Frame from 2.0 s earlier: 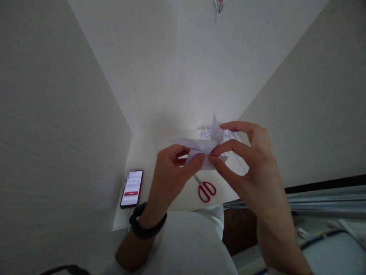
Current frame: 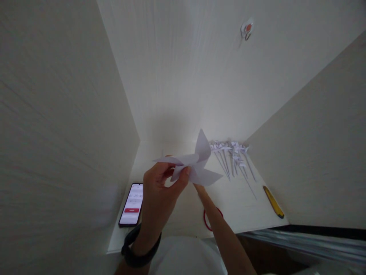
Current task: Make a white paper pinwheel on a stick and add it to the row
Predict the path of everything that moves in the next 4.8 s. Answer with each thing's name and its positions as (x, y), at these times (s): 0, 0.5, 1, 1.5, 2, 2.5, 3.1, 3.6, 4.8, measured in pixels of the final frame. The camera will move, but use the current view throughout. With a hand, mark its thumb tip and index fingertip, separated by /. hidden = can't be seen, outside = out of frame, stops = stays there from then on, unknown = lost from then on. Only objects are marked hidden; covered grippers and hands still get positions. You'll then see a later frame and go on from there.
white paper pinwheel: (191, 164) (211, 176) (217, 179) (222, 182) (221, 182) (219, 181) (216, 180) (221, 182) (222, 186)
short white-tipped pin: hidden (262, 186) (238, 202) (233, 196) (230, 193) (227, 189) hidden hidden hidden
left hand: (190, 168)/(188, 169) (205, 181)/(204, 184) (210, 186)/(211, 187) (212, 187)/(218, 189) (214, 187)/(219, 190) (211, 184)/(216, 188) (206, 184)/(211, 186) (212, 185)/(217, 187) (213, 187)/(221, 189)

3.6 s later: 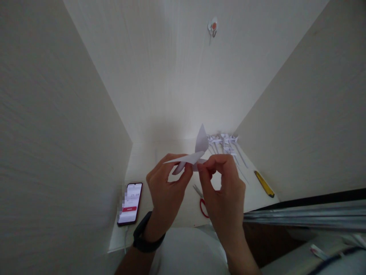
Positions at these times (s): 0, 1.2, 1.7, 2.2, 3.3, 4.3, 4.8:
right hand: (203, 165)/(205, 169) (203, 166)/(206, 176) (203, 166)/(209, 177) (204, 166)/(209, 177) (195, 172)/(195, 170) (201, 166)/(202, 173) (200, 165)/(202, 171)

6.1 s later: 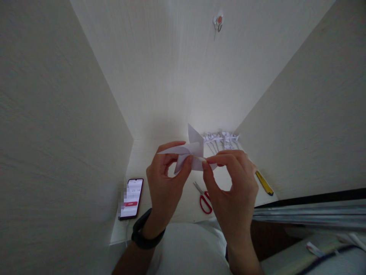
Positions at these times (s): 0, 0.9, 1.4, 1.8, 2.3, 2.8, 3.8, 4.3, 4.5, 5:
white paper pinwheel: (192, 153) (196, 153) (198, 155) (202, 158) (204, 157) (209, 159) (209, 160) (210, 157) (212, 157) (216, 161)
short white-tipped pin: (202, 159) (204, 159) hidden hidden hidden hidden hidden hidden (212, 154) (209, 158)
left hand: (192, 158)/(185, 148) (193, 159)/(192, 153) (193, 160)/(193, 156) (197, 162)/(197, 160) (200, 166)/(199, 159) (199, 166)/(203, 161) (198, 165)/(202, 162) (200, 167)/(202, 158) (208, 182)/(195, 152) (173, 148)/(176, 145)
right hand: (208, 162)/(207, 165) (207, 161)/(206, 169) (209, 164)/(207, 167) (208, 165)/(209, 172) (208, 162)/(208, 166) (206, 164)/(205, 167) (205, 167)/(204, 166) (209, 165)/(205, 167) (211, 163)/(209, 156) (213, 164)/(212, 167)

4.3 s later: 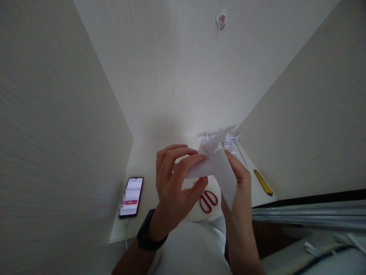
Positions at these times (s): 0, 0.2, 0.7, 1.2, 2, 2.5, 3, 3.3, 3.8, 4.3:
white paper pinwheel: (212, 157) (214, 156) (218, 161) (209, 163) (201, 170) (189, 171) (184, 169) (184, 167) (189, 166) (191, 169)
short white-tipped pin: hidden (214, 154) (210, 158) (207, 162) (205, 174) (190, 172) (186, 169) (185, 166) (190, 165) (192, 168)
left hand: (202, 167)/(205, 158) (211, 182)/(198, 151) (175, 147)/(179, 144) (169, 148)/(170, 146) (199, 172)/(198, 171) (190, 168)/(188, 167) (184, 164)/(189, 154) (187, 159)/(192, 154) (194, 156)/(200, 156) (195, 157)/(199, 157)
right hand: (211, 165)/(207, 166) (212, 162)/(211, 156) (215, 163)/(213, 167) (210, 167)/(207, 168) (206, 171)/(208, 183) (217, 169)/(217, 178) (212, 174)/(209, 174) (204, 185)/(205, 173) (198, 186)/(200, 176) (199, 182)/(199, 180)

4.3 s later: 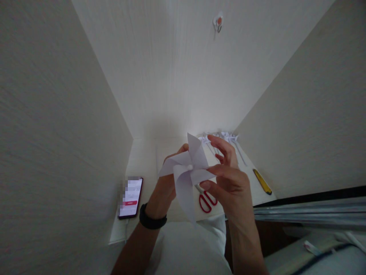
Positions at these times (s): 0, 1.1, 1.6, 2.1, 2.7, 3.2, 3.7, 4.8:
white paper pinwheel: (189, 167) (190, 169) (190, 169) (185, 165) (190, 167) (196, 171) (202, 173) (189, 165)
short white-tipped pin: (190, 167) hidden hidden (185, 164) (192, 167) (198, 172) (206, 176) (192, 166)
right hand: (197, 180)/(198, 178) (196, 178)/(200, 181) (198, 179)/(198, 180) (203, 182)/(205, 175) (217, 170)/(215, 166) (215, 168)/(213, 168) (217, 166)/(214, 167) (205, 193)/(208, 189)

